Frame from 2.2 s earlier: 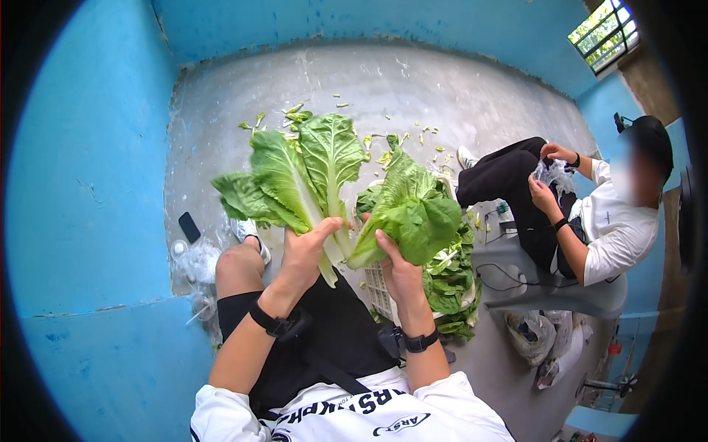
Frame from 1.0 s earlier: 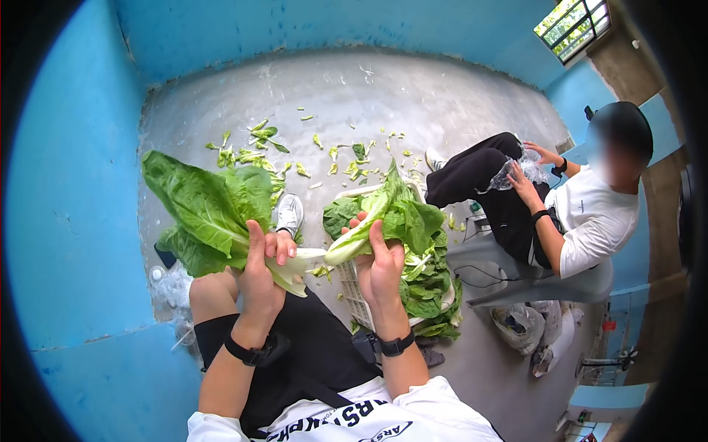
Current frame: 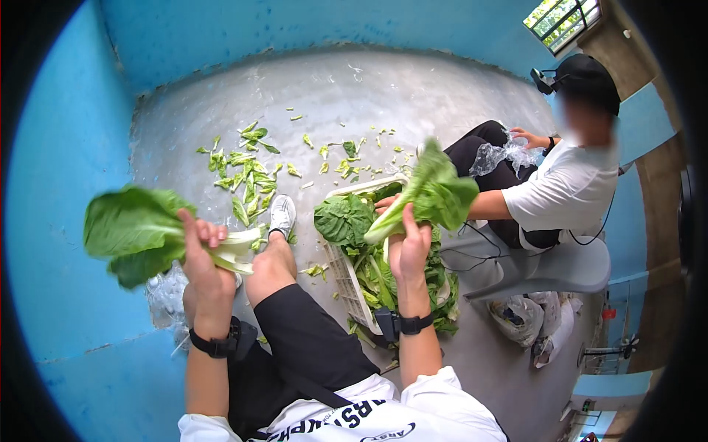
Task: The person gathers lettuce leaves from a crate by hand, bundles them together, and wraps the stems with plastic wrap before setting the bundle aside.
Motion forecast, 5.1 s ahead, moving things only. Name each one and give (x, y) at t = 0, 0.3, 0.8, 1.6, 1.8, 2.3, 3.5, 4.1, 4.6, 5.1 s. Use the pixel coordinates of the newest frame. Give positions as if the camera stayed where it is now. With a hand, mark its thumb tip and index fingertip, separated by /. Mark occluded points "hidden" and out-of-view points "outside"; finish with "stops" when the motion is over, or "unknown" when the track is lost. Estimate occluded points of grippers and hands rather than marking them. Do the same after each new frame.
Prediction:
bunch of lettuce leaves: (155, 234) (240, 210) (255, 215) (225, 201) (216, 196) (226, 180) (246, 191) (226, 200) (265, 187) (245, 187)
small lettuce head: (429, 199) (369, 195) (360, 203) (364, 205) (373, 204) (389, 187) (328, 192) (377, 209) (338, 203) (395, 224)
left hand: (178, 215)/(197, 237) (288, 224)/(285, 220) (328, 250)/(319, 241) (258, 203)/(270, 205) (243, 196)/(255, 199) (262, 201)/(262, 210) (304, 226)/(296, 216) (275, 208)/(277, 208) (313, 222)/(309, 211) (287, 199)/(295, 204)
right hand: (412, 204)/(401, 195) (359, 222)/(363, 201) (343, 244)/(344, 223) (333, 225)/(335, 207) (333, 223)/(334, 208) (356, 217)/(367, 201) (317, 237)/(333, 205) (328, 234)/(333, 223) (317, 246)/(324, 220) (347, 228)/(353, 222)

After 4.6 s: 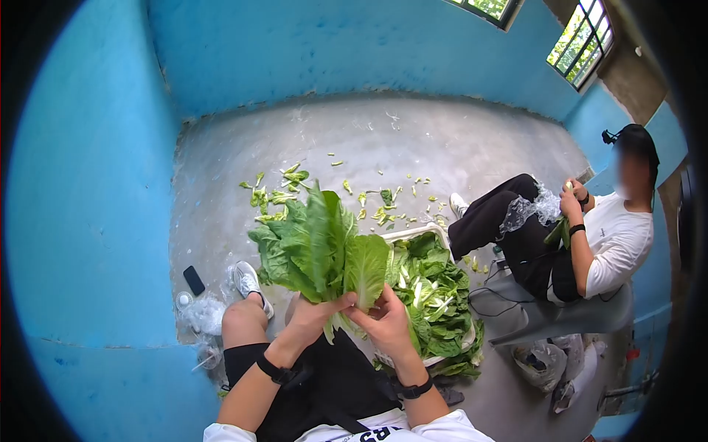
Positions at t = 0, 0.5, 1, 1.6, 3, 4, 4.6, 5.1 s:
bunch of lettuce leaves: (304, 252) (286, 250) (304, 242) (290, 248) (287, 249) (264, 280) (230, 255) (232, 250)
small lettuce head: (371, 271) (421, 294) (372, 247) (384, 270) hidden hidden hidden hidden
left hand: (347, 288)/(344, 275) (325, 265)/(331, 270) (350, 278)/(346, 267) (332, 268)/(336, 262) (349, 288)/(351, 272) (294, 348)/(295, 345) (263, 290)/(262, 295) (262, 281)/(261, 290)
right hand: (349, 309)/(357, 285) (377, 295)/(383, 289) (361, 287)/(361, 272) (368, 286)/(376, 272) (399, 288)/(362, 271) (268, 321)/(268, 307) (388, 294)/(388, 291) (411, 300)/(418, 293)

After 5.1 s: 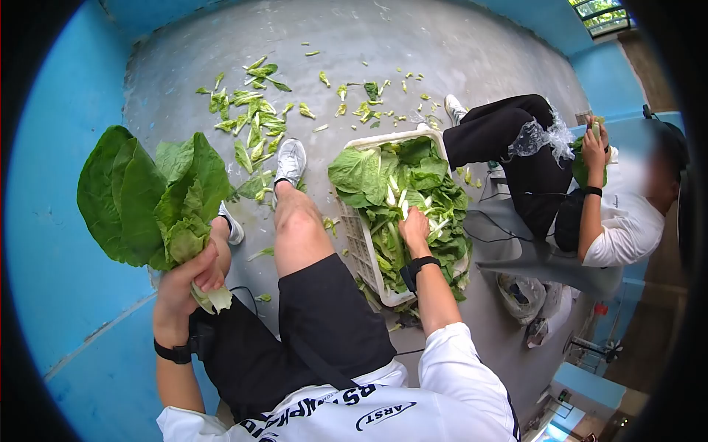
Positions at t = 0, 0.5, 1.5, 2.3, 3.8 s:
bunch of lettuce leaves: (160, 208) (217, 198) (249, 206) (285, 227) (317, 197)
loose lettuce leaf: (409, 221) (443, 225) hidden hidden hidden
loose lettuce leaf: hidden (402, 261) (398, 245) (395, 224) hidden
left hand: (208, 244)/(211, 254) (271, 265)/(275, 262) (313, 248)/(320, 252) (342, 297)/(342, 259) (114, 234)/(121, 233)
right hand: (402, 219)/(411, 212) (441, 226)/(446, 214) (400, 253)/(409, 250) (349, 303)/(345, 300) (301, 262)/(290, 240)

